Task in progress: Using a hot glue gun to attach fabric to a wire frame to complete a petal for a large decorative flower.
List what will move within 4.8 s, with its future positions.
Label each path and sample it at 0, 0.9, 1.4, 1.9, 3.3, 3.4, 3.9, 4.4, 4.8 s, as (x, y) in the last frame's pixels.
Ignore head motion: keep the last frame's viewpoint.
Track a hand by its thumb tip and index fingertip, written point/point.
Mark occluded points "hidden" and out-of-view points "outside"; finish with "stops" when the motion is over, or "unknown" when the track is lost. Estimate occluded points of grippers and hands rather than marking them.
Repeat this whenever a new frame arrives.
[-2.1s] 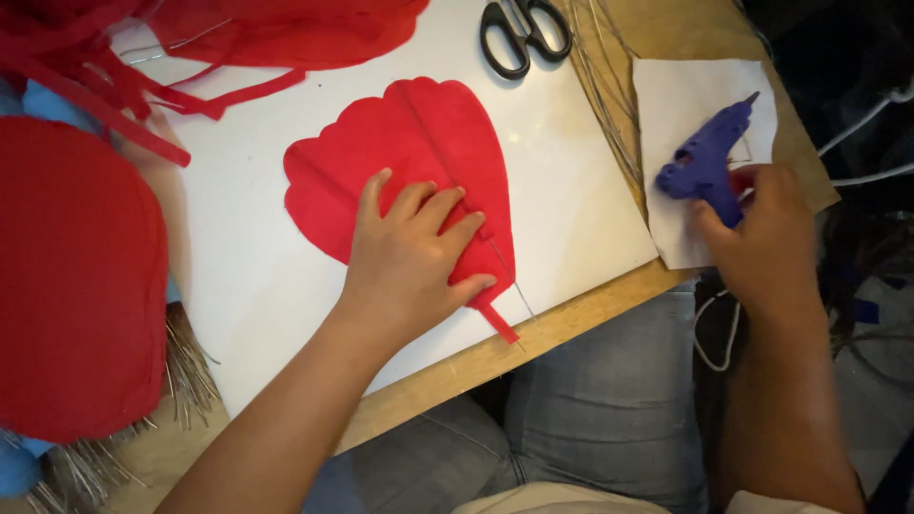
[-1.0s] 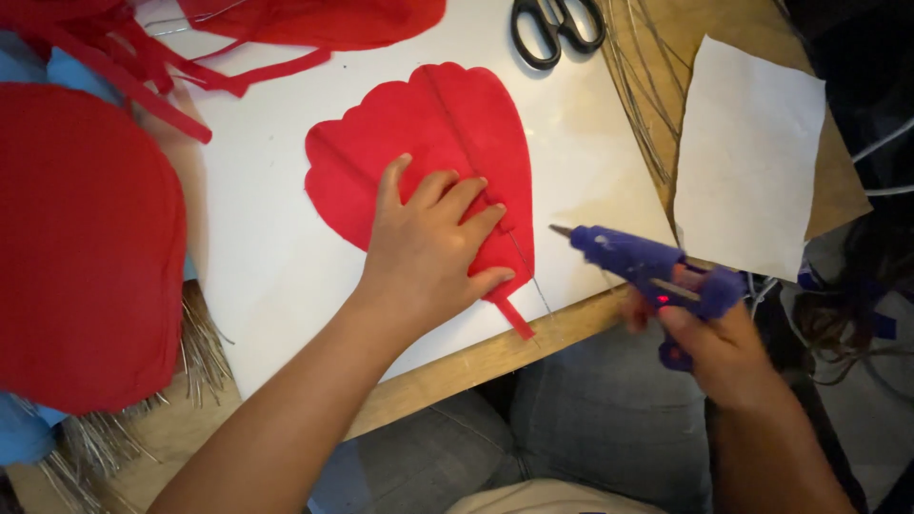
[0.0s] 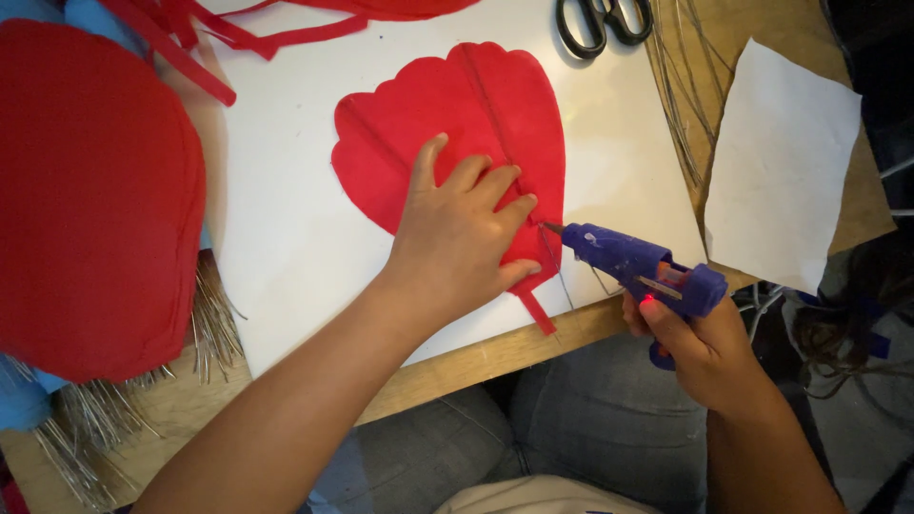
blue hot glue gun: (643, 270) (645, 279) (648, 281) (633, 271) (652, 295) (648, 298) (649, 303) stops
right hand: (645, 294)/(627, 315) (647, 305)/(638, 334) (650, 310)/(647, 339) (633, 303)/(642, 329) (653, 329)/(660, 348) (650, 331)/(659, 349) (654, 339)/(657, 342) (658, 341)/(665, 354) (656, 345)/(667, 355)

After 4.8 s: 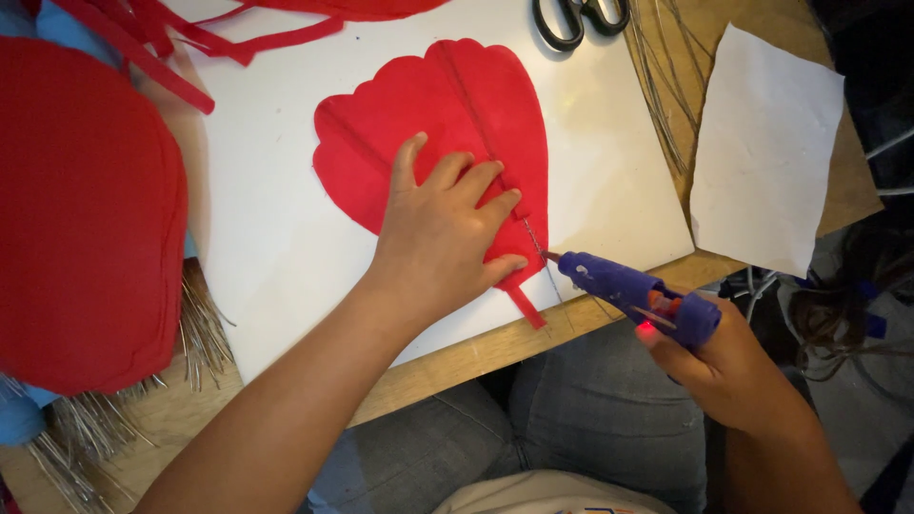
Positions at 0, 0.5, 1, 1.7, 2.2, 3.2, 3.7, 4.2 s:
blue hot glue gun: (637, 297) (749, 205) (741, 178) stops
left hand: (524, 259)/(513, 195) (522, 269)/(498, 189) (518, 260)/(513, 191) (522, 261)/(513, 200) (522, 262)/(513, 202) (522, 262)/(512, 204) (509, 229)/(508, 251) (549, 242)/(523, 257)
right hand: (644, 334)/(655, 343) (723, 256)/(775, 237) (771, 210)/(789, 182) (547, 255)/(554, 254) (545, 258)/(545, 262) (576, 271)/(534, 239) (627, 264)/(615, 242) (731, 211)/(792, 178)

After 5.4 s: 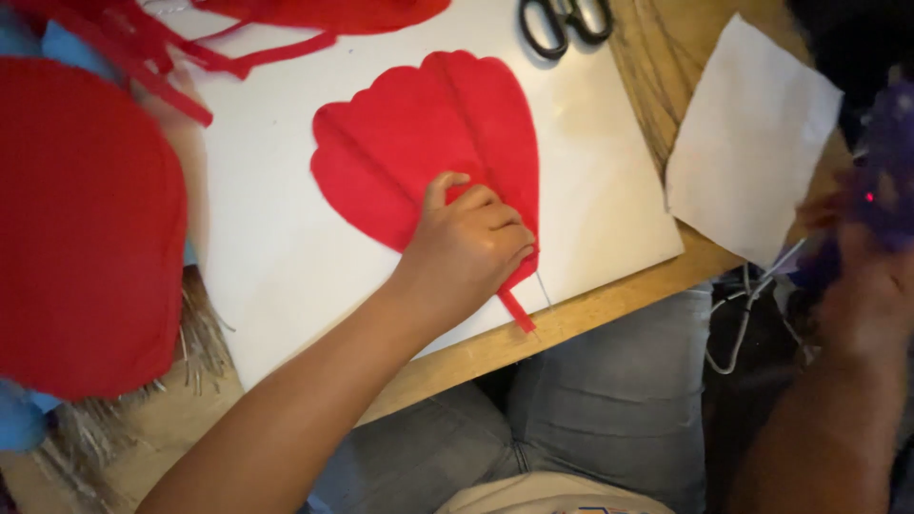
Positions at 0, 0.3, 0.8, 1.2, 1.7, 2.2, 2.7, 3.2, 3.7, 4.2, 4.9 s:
blue hot glue gun: (878, 186) (653, 312) (629, 303) (625, 305) (631, 306) (633, 312) (634, 307) (742, 266) (759, 174) (742, 176) (742, 176)
left hand: (526, 232)/(518, 246) (518, 229)/(513, 240) (509, 222)/(511, 240) (506, 221)/(509, 242) (510, 223)/(511, 242) (509, 222)/(509, 244) (515, 225)/(514, 242) (510, 238)/(524, 242) (490, 249)/(532, 256) (497, 236)/(519, 247) (513, 228)/(520, 241)
right hand: (838, 232)/(872, 188) (656, 337)/(639, 312) (630, 324)/(615, 318) (625, 327)/(618, 322) (633, 331)/(624, 326) (632, 335)/(637, 340) (637, 332)/(629, 324) (705, 301)/(748, 245) (737, 198)/(788, 188) (566, 260)/(558, 237) (584, 270)/(545, 241)

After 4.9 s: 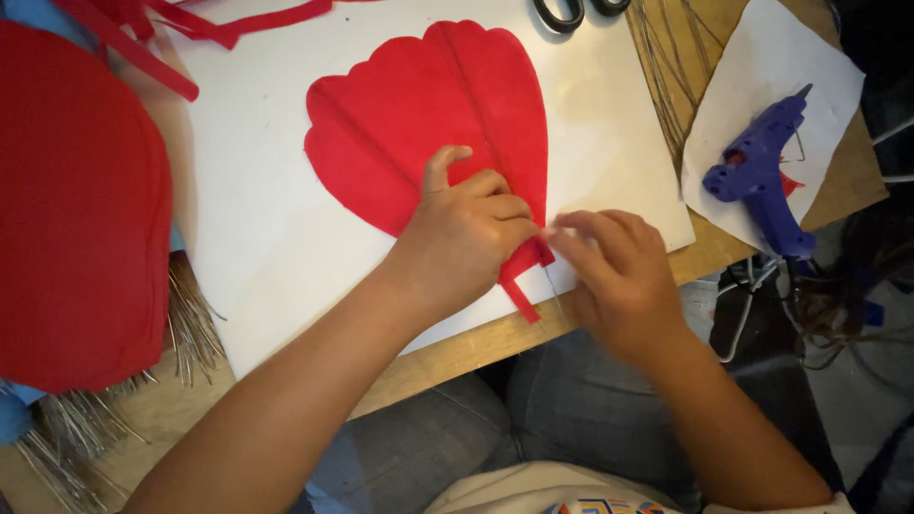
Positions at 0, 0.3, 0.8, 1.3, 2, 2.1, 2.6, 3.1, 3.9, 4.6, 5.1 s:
red fabric petal with wire ribs: (437, 134) (437, 134) (437, 134) (437, 134) (437, 134) (437, 134) (437, 134) (437, 134) (437, 134) (434, 154) (398, 200)
left hand: (517, 217)/(524, 230) (515, 216)/(519, 239) (520, 220)/(507, 132) (518, 219)/(502, 124) outside (526, 451)/(541, 370) (377, 141)/(351, 72) (346, 135)/(326, 61) (462, 193)/(461, 117) (521, 339)/(506, 203) (518, 314)/(494, 234)
right hand: (591, 262)/(551, 231) (580, 282)/(546, 263) (516, 359)/(540, 250) (609, 390)/(602, 326) (683, 315)/(712, 362) (649, 279)/(665, 263) (488, 367)/(455, 246) (457, 200)/(452, 177) (511, 277)/(494, 241) (525, 114)/(522, 94) (894, 257)/(892, 274)

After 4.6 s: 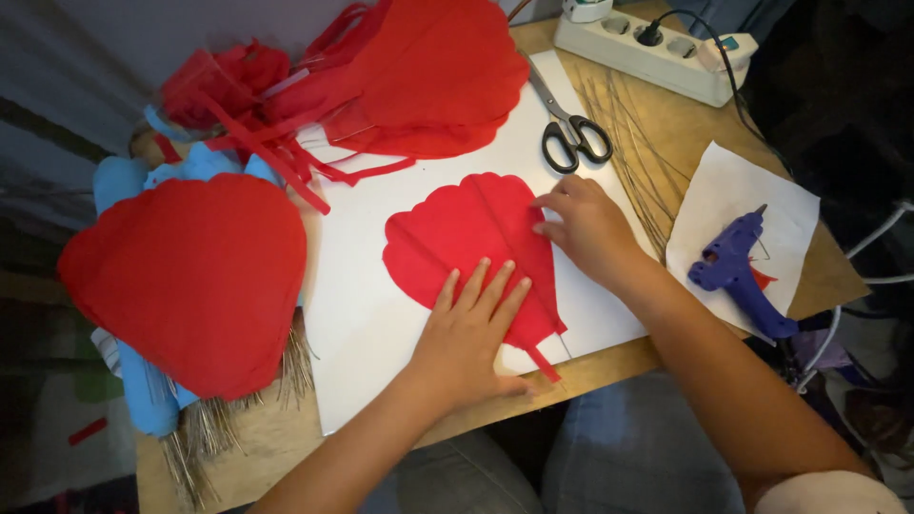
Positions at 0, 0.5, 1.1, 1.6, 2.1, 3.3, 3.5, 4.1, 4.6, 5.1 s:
red fabric petal with wire ribs: (477, 253) (451, 284) (457, 302) (457, 277) (453, 350) (458, 462) (447, 488) (454, 481) (464, 486) (462, 483)
left hand: (540, 391)/(525, 280) (537, 368)/(516, 301) (520, 350)/(524, 362) (533, 315)/(550, 284) (550, 332)/(538, 311) (440, 425)/(447, 427) (391, 468)/(386, 463) (412, 477)/(413, 469) (422, 480)/(425, 479) (421, 476)/(421, 478)
right hand: (541, 224)/(537, 211) (885, 343)/(888, 358) outside (757, 348)/(755, 346) (721, 360)/(716, 357) (561, 316)/(568, 321) (563, 312)/(564, 318) (562, 310)/(571, 318) (568, 301)/(577, 311) (560, 313)/(564, 319)

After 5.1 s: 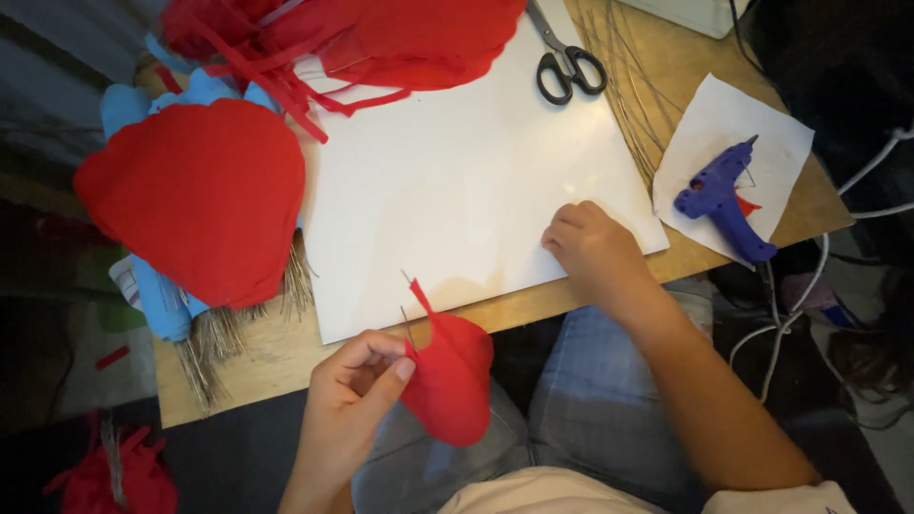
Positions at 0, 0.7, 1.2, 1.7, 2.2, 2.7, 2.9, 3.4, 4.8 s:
red fabric petal with wire ribs: (447, 376) (452, 362) (464, 260) (463, 228) (461, 222) (470, 222) (466, 226) stops
left hand: (408, 361)/(408, 363) (409, 343)/(407, 349) (413, 165)/(419, 165) (427, 134)/(433, 138) (422, 130)/(421, 137) (440, 144)/(442, 135) stops
right hand: (548, 238)/(551, 244) (604, 307)/(638, 334) (571, 226)/(575, 226) (569, 219)/(576, 224) (865, 224)/(853, 237) (728, 403)/(710, 405) (715, 362)/(692, 363) (778, 250)/(775, 243) (719, 423)/(716, 438)

